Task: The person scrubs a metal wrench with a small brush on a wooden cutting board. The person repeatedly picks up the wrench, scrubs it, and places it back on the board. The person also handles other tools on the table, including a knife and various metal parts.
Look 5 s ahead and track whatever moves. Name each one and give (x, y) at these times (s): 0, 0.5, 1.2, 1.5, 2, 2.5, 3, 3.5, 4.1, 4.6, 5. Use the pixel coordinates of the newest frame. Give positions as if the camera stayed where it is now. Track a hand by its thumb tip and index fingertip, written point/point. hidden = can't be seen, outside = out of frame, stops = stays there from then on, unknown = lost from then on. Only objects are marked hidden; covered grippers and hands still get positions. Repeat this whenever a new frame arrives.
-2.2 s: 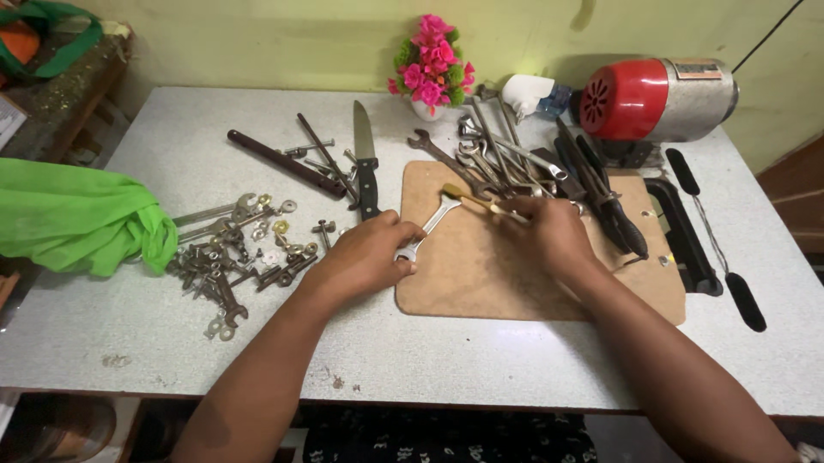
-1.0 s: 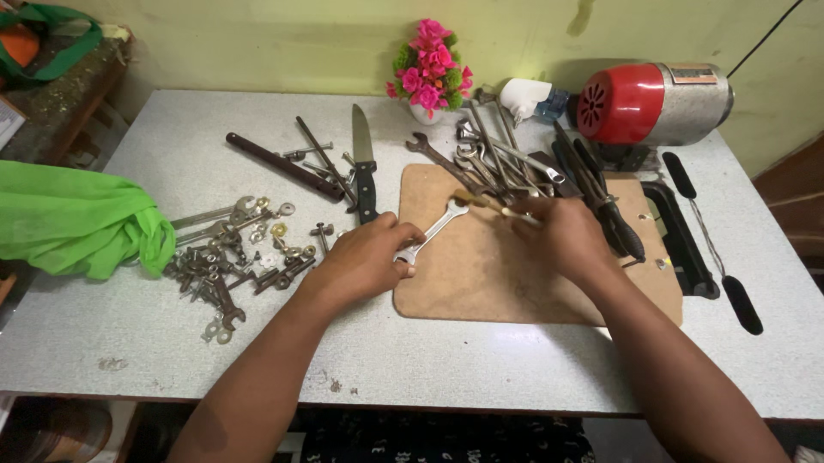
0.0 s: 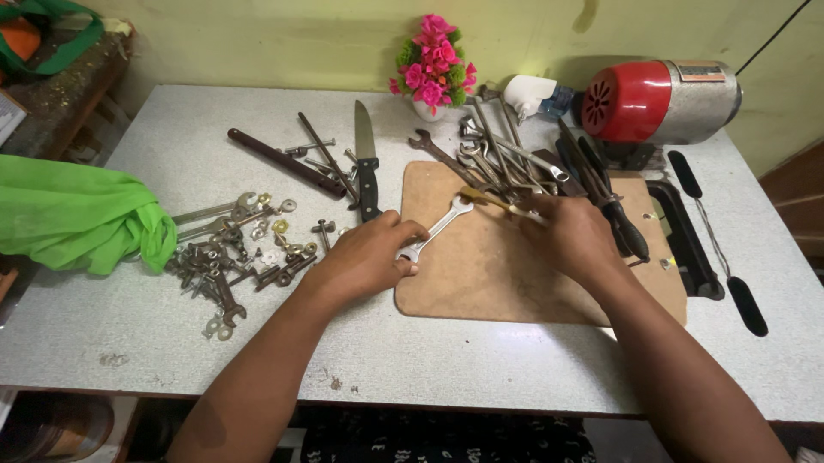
small yellow brush: (502, 206) (489, 213) (499, 211) (500, 211) (494, 200) (486, 202) (441, 258) (437, 255) (461, 217) (470, 210) (477, 196)
silver open-end wrench: (436, 228) (436, 228) (434, 227) (435, 228) (430, 254) (438, 244) (410, 238) (408, 228) stops
left hand: (416, 274)/(423, 239) (416, 271)/(425, 237) (414, 270)/(423, 235) (415, 270)/(423, 235) (419, 251)/(440, 239) (428, 253)/(418, 226) (380, 284)/(385, 222) (393, 273)/(394, 213) (387, 273)/(394, 223) (386, 271)/(395, 222) (386, 269)/(400, 212)
right hand: (523, 225)/(525, 205) (510, 234)/(506, 213) (514, 227)/(520, 209) (515, 229)/(520, 210) (511, 219)/(523, 201) (503, 222)/(512, 202) (478, 244)/(453, 253) (468, 249)/(438, 254) (491, 240)/(472, 226) (489, 230)/(476, 219) (495, 217)/(495, 204)

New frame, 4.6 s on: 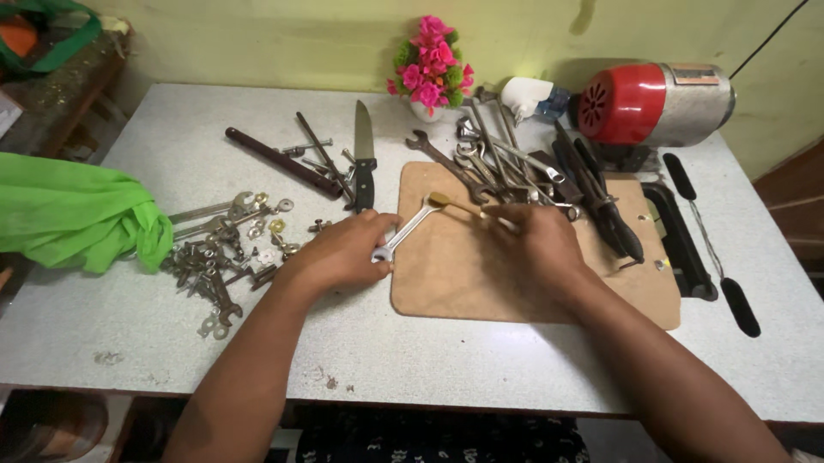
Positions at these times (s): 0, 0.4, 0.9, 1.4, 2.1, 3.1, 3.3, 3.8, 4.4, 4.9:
small yellow brush: (472, 212) (480, 198) (473, 209) (461, 219) (467, 212) (465, 213) (462, 217) (463, 219) (477, 206) (463, 229)
left hand: (388, 270)/(398, 222) (388, 269)/(403, 212) (389, 268)/(413, 231) (390, 268)/(413, 230) (391, 269)/(413, 229) (391, 269)/(412, 229) (390, 269)/(412, 230) (390, 268)/(410, 222) stops
right hand: (491, 232)/(479, 221) (498, 219)/(498, 206) (487, 226)/(483, 209) (479, 234)/(473, 217) (481, 230)/(480, 214) (482, 226)/(478, 212) (475, 232)/(476, 217) (477, 236)/(476, 218) (495, 236)/(494, 222) (482, 241)/(480, 226)

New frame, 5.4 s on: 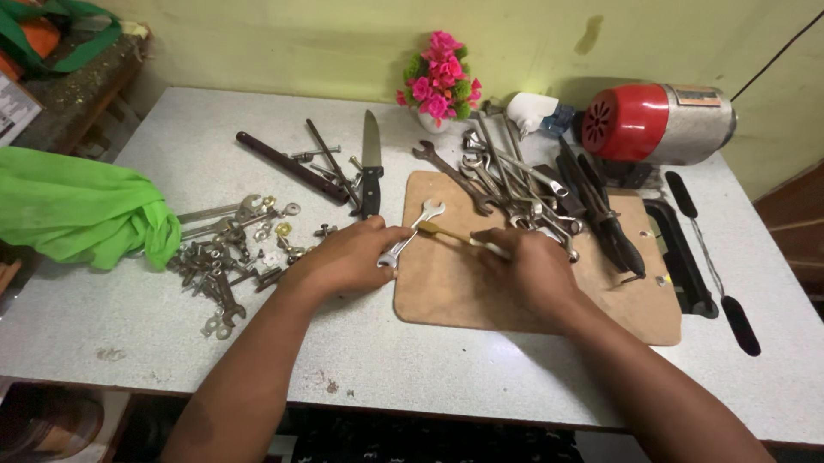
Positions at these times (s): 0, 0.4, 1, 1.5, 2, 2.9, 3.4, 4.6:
small yellow brush: (463, 239) (463, 239) (477, 226) (471, 234) (470, 232) (478, 222) (465, 227) (467, 231)
right hand: (485, 256)/(477, 243) (480, 258)/(478, 242) (489, 244)/(489, 228) (483, 249)/(480, 236) (482, 250)/(478, 240) (489, 236)/(488, 223) (478, 239)/(479, 228) (481, 245)/(480, 229)

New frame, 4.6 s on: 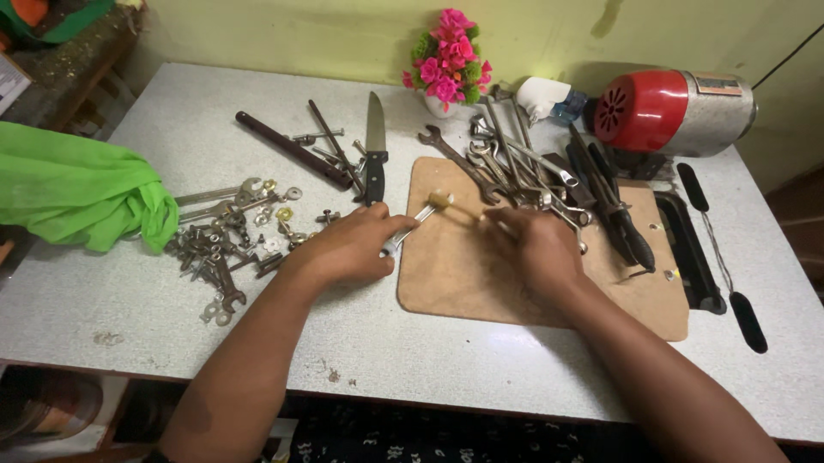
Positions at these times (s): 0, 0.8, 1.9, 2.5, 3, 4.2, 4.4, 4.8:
small yellow brush: (472, 215) (448, 244) (511, 187) (481, 190) (420, 238) (413, 238) (415, 237) (470, 182)
silver open-end wrench: (415, 223) (417, 224) (421, 230) (466, 181) (460, 166) stops
silver open-end wrench: (218, 194) (218, 194) (218, 194) (218, 194) (198, 201) (248, 190) (255, 185) (400, 194)
left hand: (381, 263)/(416, 221) (393, 265)/(409, 209) (415, 243)/(414, 244) (450, 202)/(448, 185) (203, 188)/(204, 175) (275, 204)/(283, 196) (271, 182)/(279, 181) (403, 166)/(371, 125)
right hand: (486, 230)/(486, 213) (467, 257)/(465, 243) (522, 205)/(529, 199) (500, 210)/(509, 197) (436, 253)/(443, 238) (429, 253)/(432, 232) (434, 253)/(434, 232) (488, 205)/(496, 193)

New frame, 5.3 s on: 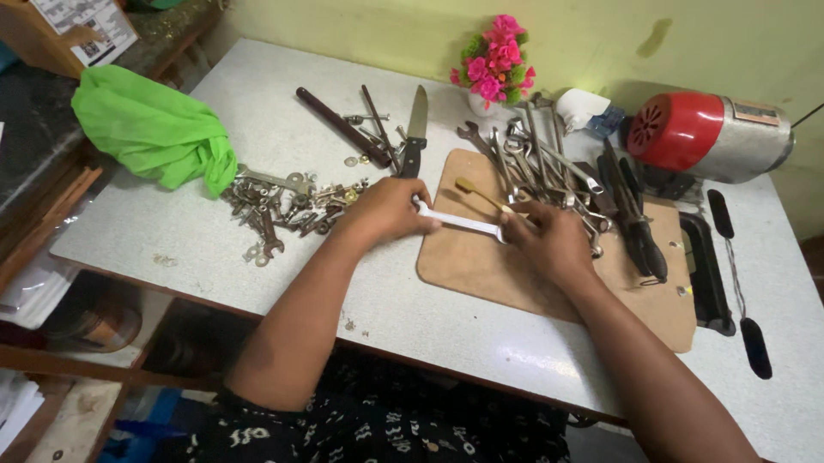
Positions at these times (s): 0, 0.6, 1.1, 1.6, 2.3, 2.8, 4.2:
small yellow brush: (494, 203) (486, 205) (490, 209) (476, 210) (509, 193) (511, 197) (496, 210)
silver open-end wrench: (461, 223) (439, 196) (456, 196) (457, 192) (455, 200) stops
right hand: (505, 219)/(512, 210) (502, 221)/(503, 203) (509, 231)/(510, 215) (498, 234)/(487, 212) (534, 225)/(532, 215) (527, 216)/(527, 207) (512, 230)/(507, 213)

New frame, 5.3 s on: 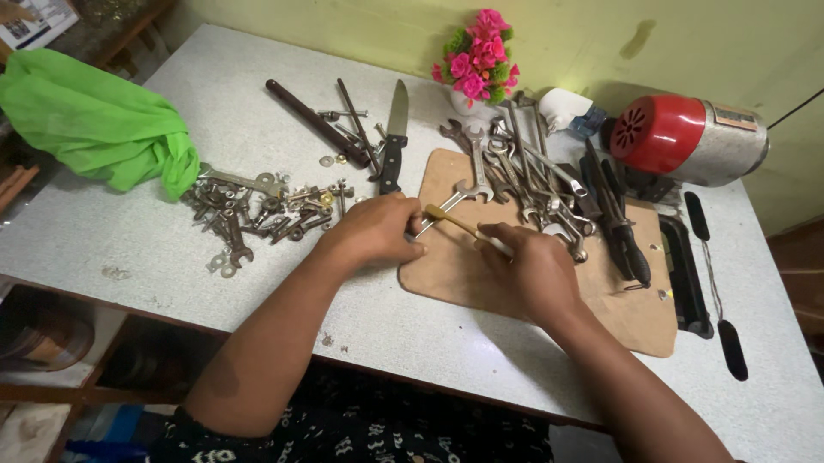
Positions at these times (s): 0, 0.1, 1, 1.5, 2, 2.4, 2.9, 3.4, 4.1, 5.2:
small yellow brush: (469, 230) (473, 227) (452, 245) (452, 253) (453, 246) (465, 235) (465, 227) (464, 229) (490, 213) (472, 224)
left hand: (422, 253)/(410, 230) (420, 253)/(410, 229) (416, 263)/(417, 212) (415, 262)/(414, 227) (415, 259)/(414, 218) (416, 258)/(413, 217) (418, 261)/(418, 213) (416, 261)/(417, 215) (415, 262)/(421, 215) (414, 259)/(419, 201)
right hand: (483, 248)/(484, 228) (488, 244)/(489, 225) (479, 263)/(471, 244) (472, 276)/(473, 259) (476, 262)/(462, 245) (490, 252)/(483, 238) (495, 246)/(487, 238) (491, 240)/(480, 232) (499, 224)/(508, 215) (484, 239)/(489, 228)

